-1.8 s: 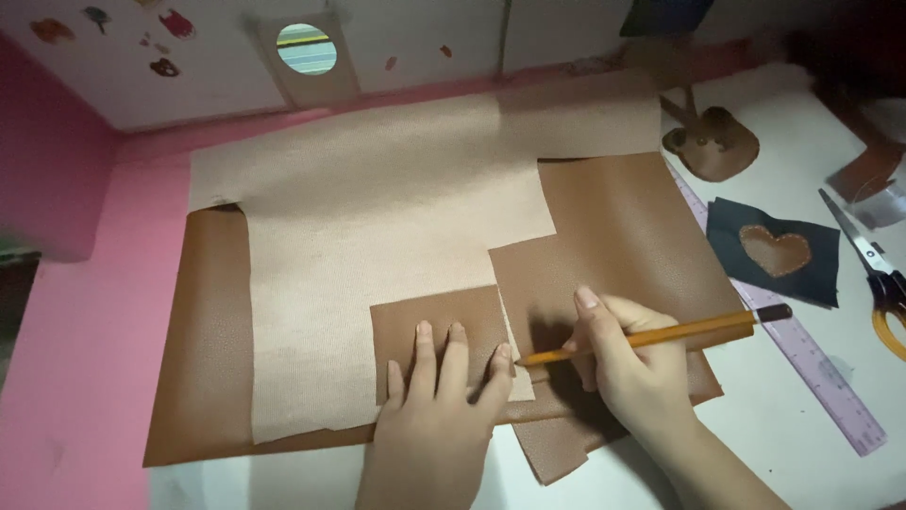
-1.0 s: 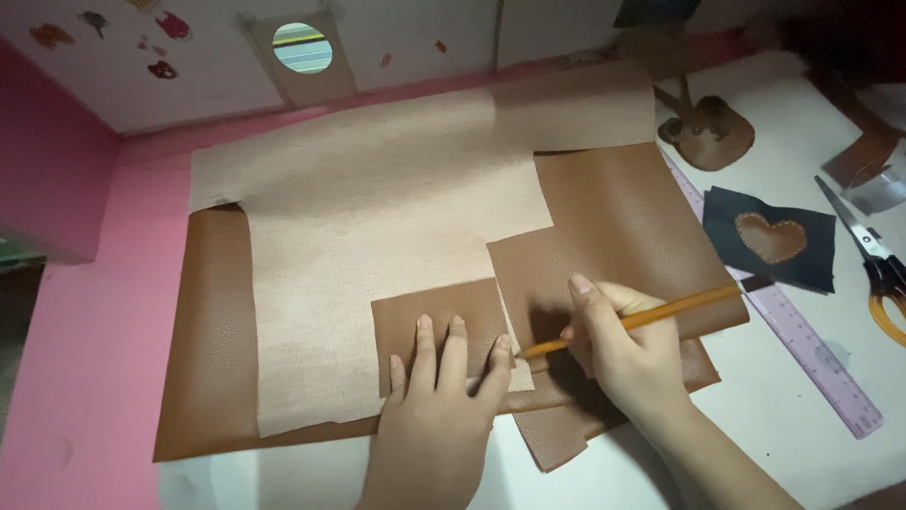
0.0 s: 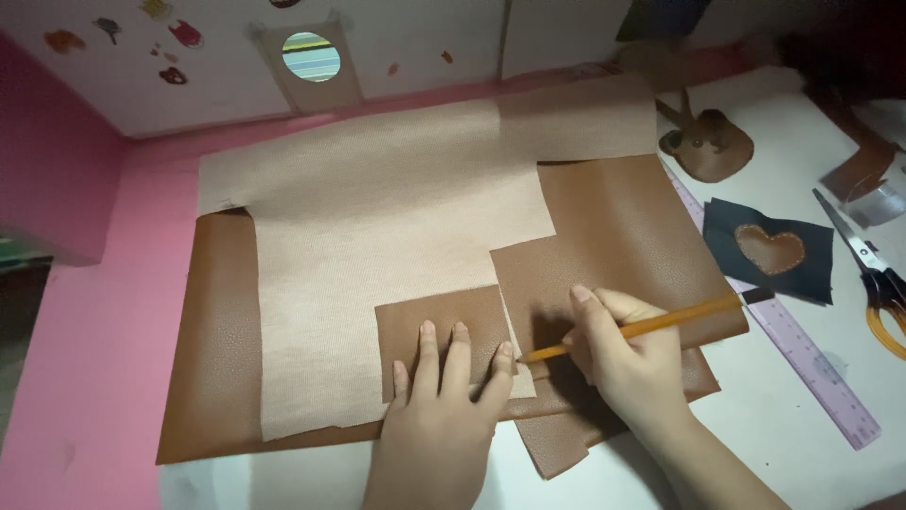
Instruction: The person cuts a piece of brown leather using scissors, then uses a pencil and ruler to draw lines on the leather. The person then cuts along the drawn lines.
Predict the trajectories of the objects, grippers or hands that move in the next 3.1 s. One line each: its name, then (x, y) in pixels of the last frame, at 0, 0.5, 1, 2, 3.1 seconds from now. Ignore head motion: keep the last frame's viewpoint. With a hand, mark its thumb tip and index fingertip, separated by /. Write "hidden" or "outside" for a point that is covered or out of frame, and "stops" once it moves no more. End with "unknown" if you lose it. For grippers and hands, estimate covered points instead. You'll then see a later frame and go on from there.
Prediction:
yellow pencil: (647, 326) (648, 331) (643, 322) (707, 316) (662, 335)
small brown leather rectangle: (444, 340) (446, 341) (444, 343) (311, 298) (441, 343)
left hand: (476, 390)/(503, 354) (474, 394)/(500, 355) (485, 393)/(503, 353) (245, 329)/(270, 318) (476, 393)/(472, 342)
right hand: (581, 287)/(604, 346) (581, 295)/(597, 359) (576, 284)/(597, 350) (680, 254)/(648, 299) (603, 279)/(572, 312)

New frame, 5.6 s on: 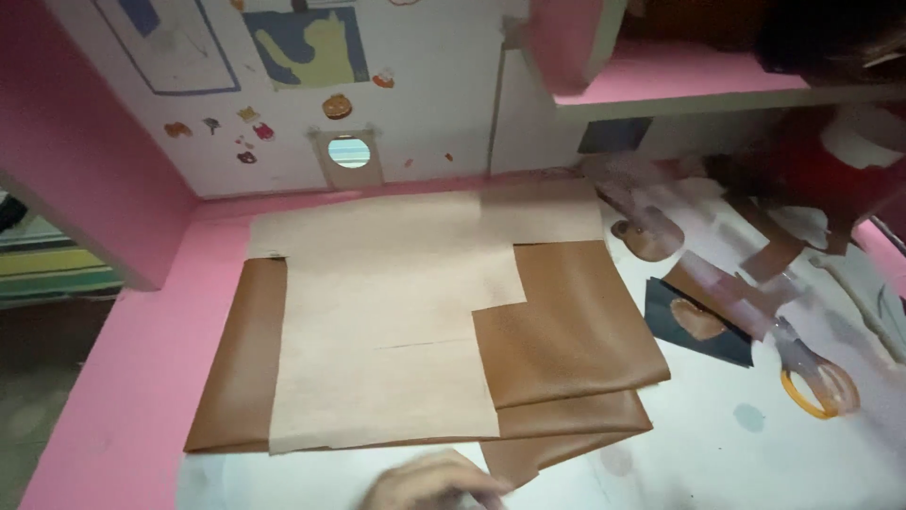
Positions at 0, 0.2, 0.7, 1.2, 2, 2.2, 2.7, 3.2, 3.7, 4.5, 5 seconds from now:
yellow pencil: hidden (566, 428) (496, 454) (530, 410) (523, 394) (525, 398) (527, 398) (535, 390) (565, 382) (556, 388) (554, 390)
clear pink ruler: hidden (456, 372) (362, 394) (353, 451) (363, 484) (368, 496) (368, 499) (367, 498) (367, 504) stops
left hand: (475, 491)/(505, 472) (423, 427)/(441, 376) (352, 407)/(340, 370) (377, 462)/(366, 377) (372, 454)/(359, 381) (373, 460)/(366, 393) (361, 452)/(361, 385) (359, 444)/(362, 385) (367, 452)/(362, 389) stops

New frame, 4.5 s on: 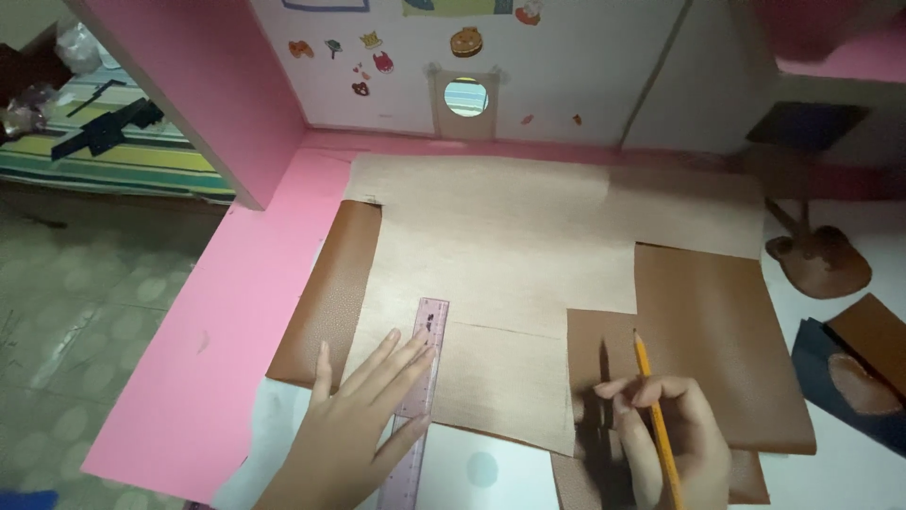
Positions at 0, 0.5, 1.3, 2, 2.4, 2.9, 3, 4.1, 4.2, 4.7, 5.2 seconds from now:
yellow pencil: (660, 425) (656, 426) (665, 428) (555, 323) (545, 331) (547, 348) (547, 353) (544, 332) (544, 337) (542, 373) (542, 413)
right hand: (622, 401)/(635, 408) (618, 403)/(630, 410) (625, 401)/(637, 405) (513, 287)/(525, 335) (502, 295)/(494, 332) (502, 314)/(500, 358) (501, 319)/(497, 360) (508, 295)/(495, 335) (506, 301)/(492, 340) (498, 335)/(490, 370) (495, 372)/(491, 409)

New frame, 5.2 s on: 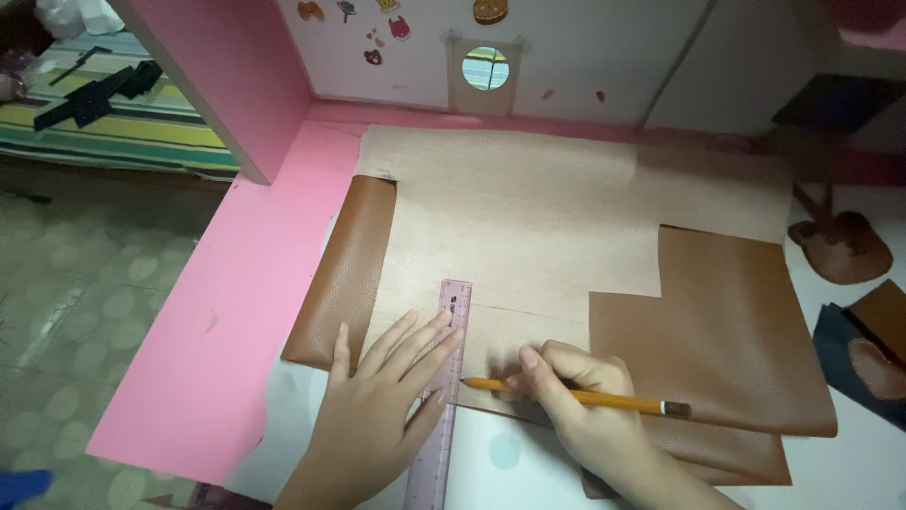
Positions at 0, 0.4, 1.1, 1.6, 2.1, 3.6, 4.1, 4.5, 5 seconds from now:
yellow pencil: (575, 397) (734, 352) (759, 461) (754, 482) (808, 478) (723, 433) (724, 443) (714, 437) (716, 436)
clear pink ruler: (432, 452) (432, 452) (376, 429) outside (616, 438) (604, 435) stops
left hand: (445, 391)/(461, 337) (436, 394)/(456, 340) (402, 402)/(370, 369) (490, 483)/(485, 483) unknown
right hand: (526, 354)/(520, 392) (701, 291)/(660, 322) (811, 472)/(732, 495) (717, 505)/outside (756, 414)/(779, 450) (669, 458)/(693, 456) (664, 464)/(687, 447) (656, 465)/(685, 456) (651, 461)/(681, 449)

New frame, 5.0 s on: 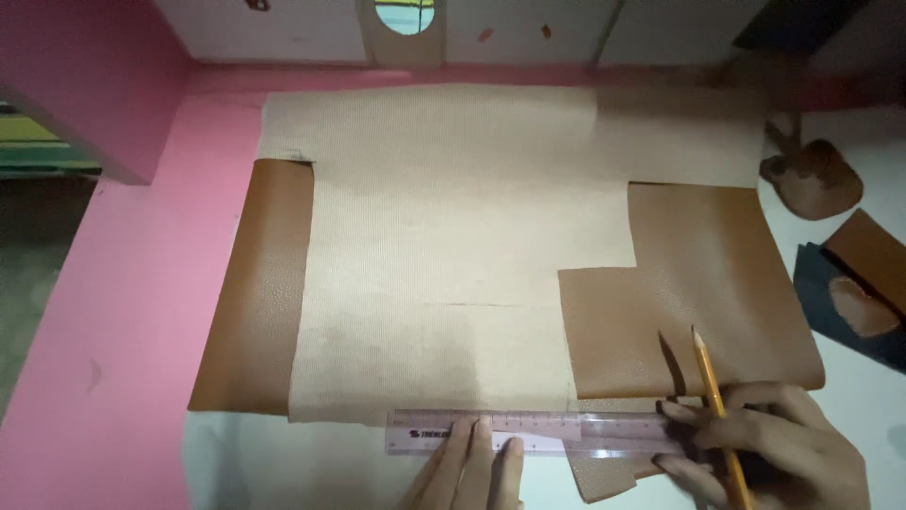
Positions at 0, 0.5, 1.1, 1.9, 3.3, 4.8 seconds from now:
yellow pencil: (723, 425) (726, 398) (565, 434) (561, 428) (545, 355) (642, 380)
clear pink ruler: (597, 435) (597, 437) (588, 444) (589, 438) (602, 449) (609, 451)
left hand: (523, 487)/(517, 447) (512, 494)/(514, 450) (502, 500)/(502, 451) outside/(507, 450) (504, 508)/(512, 447) (504, 492)/(514, 457)
right hand: (654, 462)/(686, 445) (792, 429)/(708, 430) (491, 417)/(506, 444) (490, 411)/(502, 441) (455, 350)/(509, 385) (533, 373)/(597, 395)

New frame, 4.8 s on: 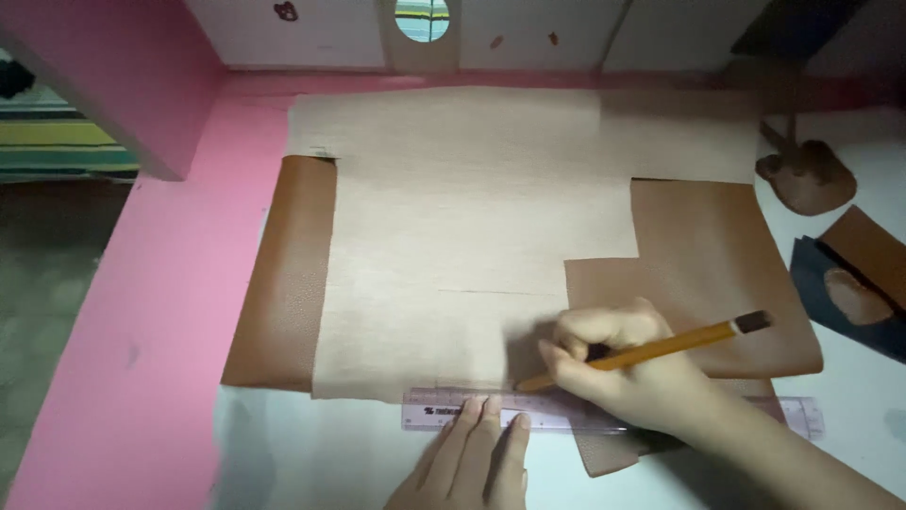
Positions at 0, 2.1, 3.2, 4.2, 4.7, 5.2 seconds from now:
yellow pencil: (644, 353) hidden outside outside stops
clear pink ruler: (613, 414) hidden outside outside outside hidden
orange and black scissors: hidden outside outside (822, 341) (717, 335) (676, 295)
left hand: (516, 454)/(525, 423) (535, 371)/(541, 322) (504, 387)/(519, 356) (550, 414)/(562, 331) (560, 369)/(574, 334) (574, 363)/(576, 338)

